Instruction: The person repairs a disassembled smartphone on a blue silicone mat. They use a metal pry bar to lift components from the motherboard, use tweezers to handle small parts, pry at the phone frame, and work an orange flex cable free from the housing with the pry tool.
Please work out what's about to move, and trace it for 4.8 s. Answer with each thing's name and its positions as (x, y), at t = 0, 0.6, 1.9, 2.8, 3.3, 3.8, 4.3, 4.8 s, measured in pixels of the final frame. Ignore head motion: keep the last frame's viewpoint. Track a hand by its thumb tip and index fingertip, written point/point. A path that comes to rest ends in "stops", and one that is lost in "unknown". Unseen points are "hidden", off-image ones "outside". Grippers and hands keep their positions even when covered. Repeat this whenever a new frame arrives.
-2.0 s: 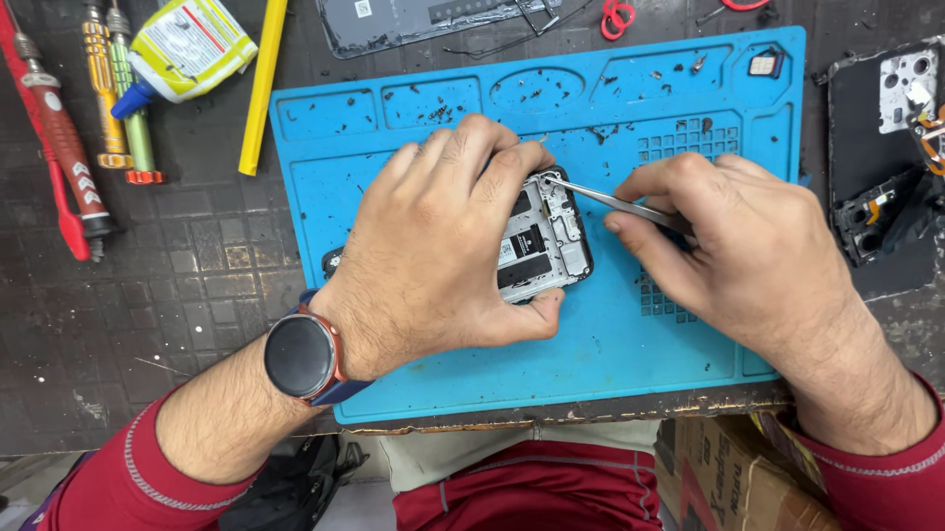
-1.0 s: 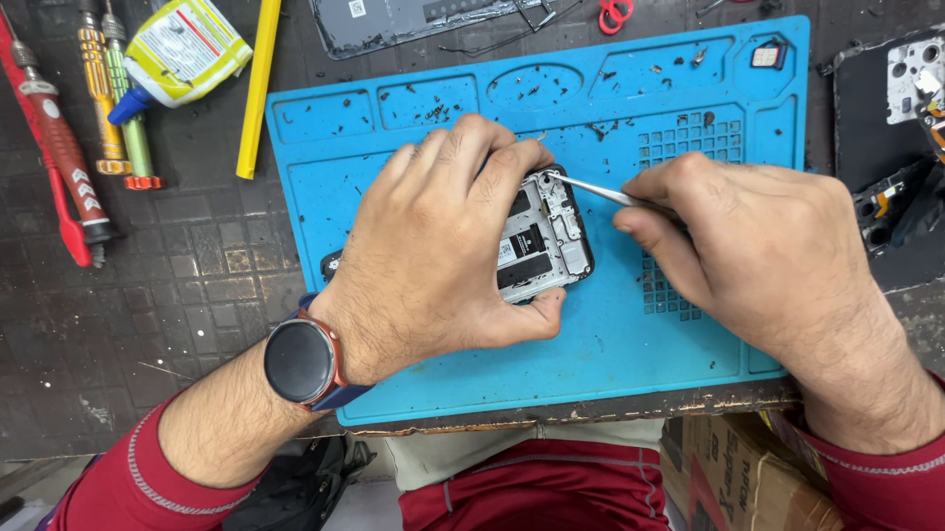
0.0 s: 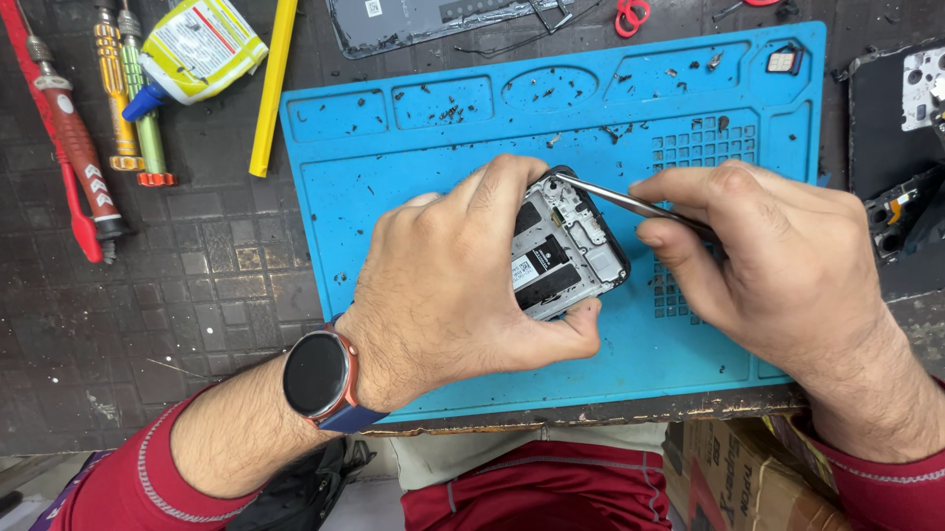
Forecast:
smartphone display frame with orange flex cable: (529, 265) (532, 264) (531, 255) (532, 256) (532, 257) (533, 258) (459, 256) (459, 256)
metal tweezers: (659, 212) (656, 216) (658, 202) (663, 211) (662, 205) (685, 204) (655, 194) (646, 207)
left hand: (587, 306)/(534, 180) (586, 303)/(535, 180) (583, 293)/(531, 173) (583, 295)/(530, 175) (583, 293)/(531, 173) (582, 299)/(538, 169) (556, 296)/(567, 177) (550, 232)/(540, 217)
right hand: (639, 225)/(657, 187) (638, 234)/(677, 203) (658, 216)/(686, 188) (644, 226)/(681, 192) (658, 217)/(637, 157) (657, 213)/(683, 189) (670, 200)/(647, 167) (659, 204)/(640, 179)

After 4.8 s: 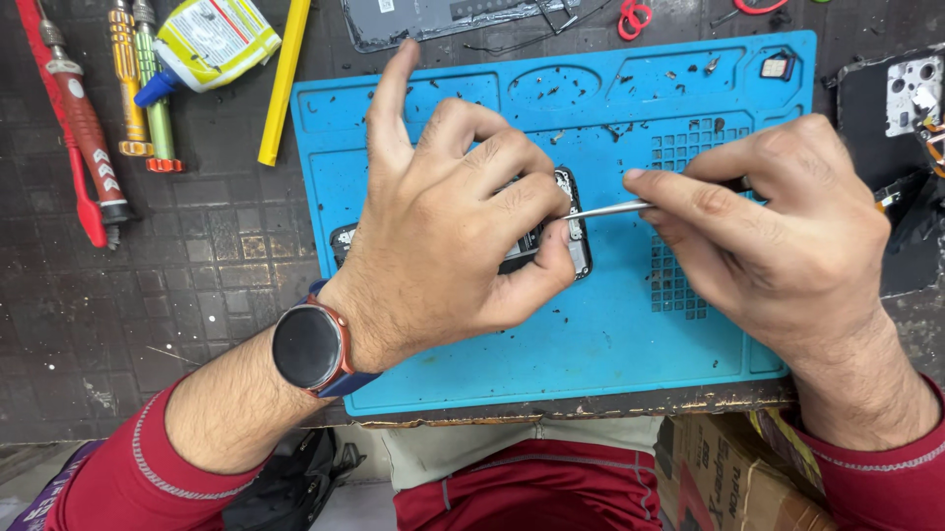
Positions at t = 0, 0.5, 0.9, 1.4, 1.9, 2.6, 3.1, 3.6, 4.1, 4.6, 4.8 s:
smartphone display frame with orange flex cable: (517, 248) (517, 248) (517, 248) (517, 248) (517, 248) (517, 248) (460, 253) (532, 250) (636, 146) (519, 208) (508, 213)
metal tweezers: (644, 205) (651, 210) (866, 157) (893, 117) (923, 73) (930, 184) (849, 180) (775, 150) (879, 41) (720, 168) (710, 180)
left hand: (551, 226)/(541, 212) (551, 243)/(537, 237) (385, 140)/(371, 147) (338, 102)/(320, 100) (321, 130)/(246, 47) (470, 321)/(454, 171) (424, 308)/(429, 200) (477, 303)/(533, 151) (500, 362)/outside (562, 246)/(576, 111) (540, 230)/(558, 125)
right hand: (656, 202)/(638, 177) (672, 197)/(654, 183) (836, 162)/(814, 157) (866, 160)/(865, 133) (838, 152)/(824, 154) (872, 155)/(912, 100) (788, 185)/(767, 157) (692, 213)/(730, 213) (769, 161)/(786, 135) (662, 242)/(711, 235) (661, 247)/(708, 243)

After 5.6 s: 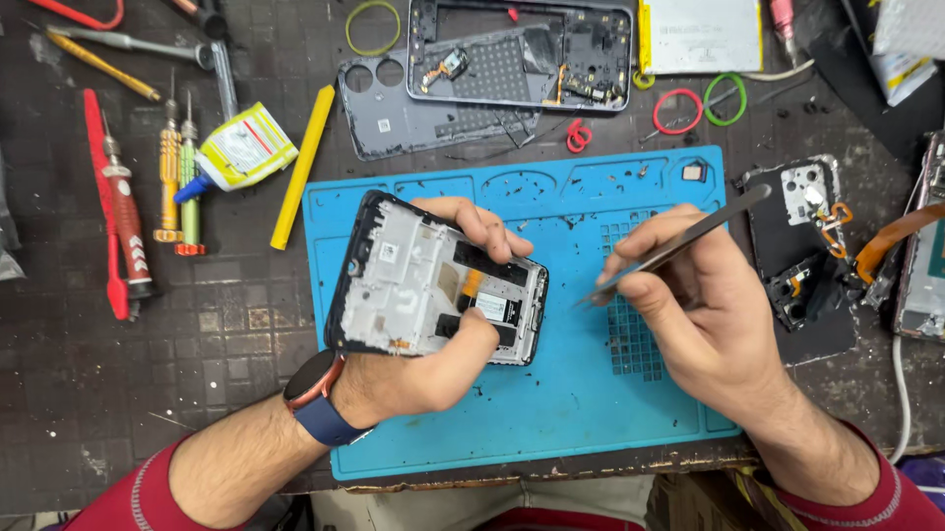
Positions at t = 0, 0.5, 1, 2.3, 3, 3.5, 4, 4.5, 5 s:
smartphone display frame with orange flex cable: (440, 283) (452, 325) (462, 330) (455, 342) (460, 348) (465, 346) (470, 349) (470, 350) (430, 309)
metal tweezers: (676, 246) (672, 280) (660, 265) (655, 243) (662, 249) (643, 228) (656, 237) (633, 205) (647, 230)
left hand: (477, 308)/(481, 242) (490, 349)/(487, 281) (520, 346)/(518, 271) (533, 363)/(500, 286) (543, 359)/(503, 291) (544, 361)/(509, 290) (542, 359)/(509, 291) (544, 358)/(513, 288) (519, 348)/(483, 263)
right hand: (627, 280)/(631, 249) (608, 287)/(638, 261) (580, 287)/(607, 257) (576, 275)/(592, 267) (577, 272)/(592, 264) (572, 263)/(592, 265) (571, 261)/(594, 261) (569, 253)/(586, 261) (568, 275)/(588, 253)

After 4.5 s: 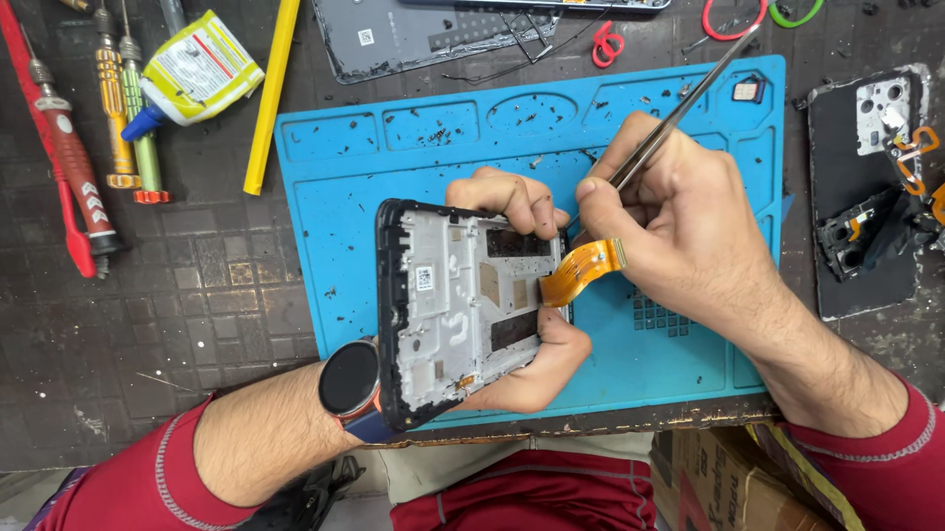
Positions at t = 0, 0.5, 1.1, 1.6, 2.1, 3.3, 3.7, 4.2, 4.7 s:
smartphone display frame with orange flex cable: (474, 302) (428, 257) (435, 278) (437, 280) (435, 281) (432, 274) (427, 270) (424, 252) (430, 261)
metal tweezers: (667, 128) (683, 159) (679, 162) (681, 160) (683, 155) (741, 140) (741, 152) (766, 146) (701, 149)
left hand: (558, 310)/(523, 231) (529, 299)/(487, 202) (537, 311)/(491, 222) (543, 310)/(492, 223) (537, 309)/(490, 221) (531, 305)/(487, 213) (525, 305)/(485, 207) (529, 294)/(487, 200) (528, 293)/(498, 202)
right hand: (588, 189)/(607, 198) (586, 215)/(610, 188) (587, 207)/(604, 193) (589, 202)/(602, 198) (596, 197)/(606, 200) (645, 174)/(650, 139) (638, 171)/(677, 140) (646, 165)/(677, 136) (597, 202)/(600, 181)

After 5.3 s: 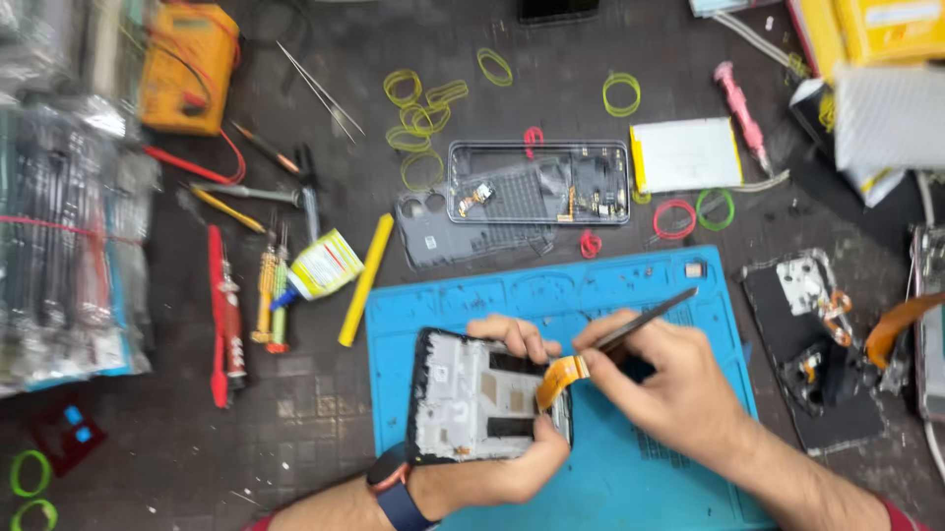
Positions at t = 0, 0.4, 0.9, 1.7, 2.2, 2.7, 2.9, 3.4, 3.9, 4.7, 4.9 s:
smartphone display frame with orange flex cable: (487, 398) (487, 391) (486, 395) (469, 407) (479, 410) (481, 414) (481, 416) (481, 412) (468, 375) (471, 382) (470, 384)
metal tweezers: (635, 323) (633, 320) (631, 321) (612, 336) (638, 319) (644, 316) (643, 314) (645, 303) (651, 319) stops
left hand: (547, 420)/(527, 346) (540, 422)/(526, 347) (540, 421)/(523, 345) (519, 417)/(501, 361) (543, 426)/(523, 356) (548, 431)/(525, 367) (549, 430)/(524, 367) (552, 431)/(527, 368) (536, 416)/(514, 347) (541, 419)/(515, 352) (544, 420)/(518, 352)
right hand: (586, 354)/(584, 339) (587, 358)/(584, 344) (585, 358)/(583, 345) (571, 371)/(574, 356) (589, 354)/(589, 339) (590, 356)/(587, 345) (590, 356)/(587, 345) (592, 351)/(588, 348) (588, 363)/(590, 348) (584, 369)/(594, 352) (583, 371)/(593, 353)

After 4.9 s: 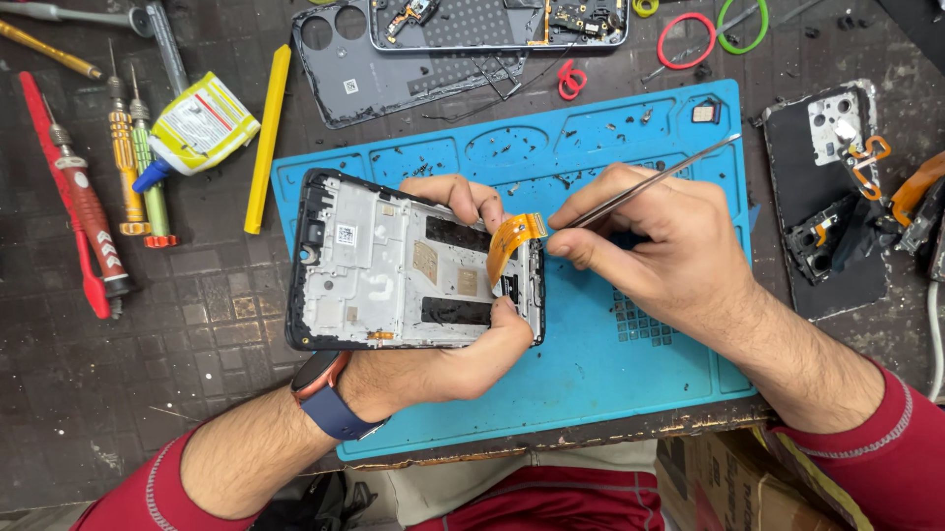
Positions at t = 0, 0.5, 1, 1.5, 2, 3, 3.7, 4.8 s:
metal tweezers: (642, 186) (653, 193) (652, 199) (656, 210) (658, 196) (659, 191) (668, 190) (660, 221)
right hand: (555, 246)/(569, 224) (562, 242)/(576, 226) (556, 248)/(570, 222) (556, 252)/(577, 232) (578, 247)/(572, 229) (583, 238)/(613, 200) (597, 226)/(621, 214) (595, 247)/(620, 220)

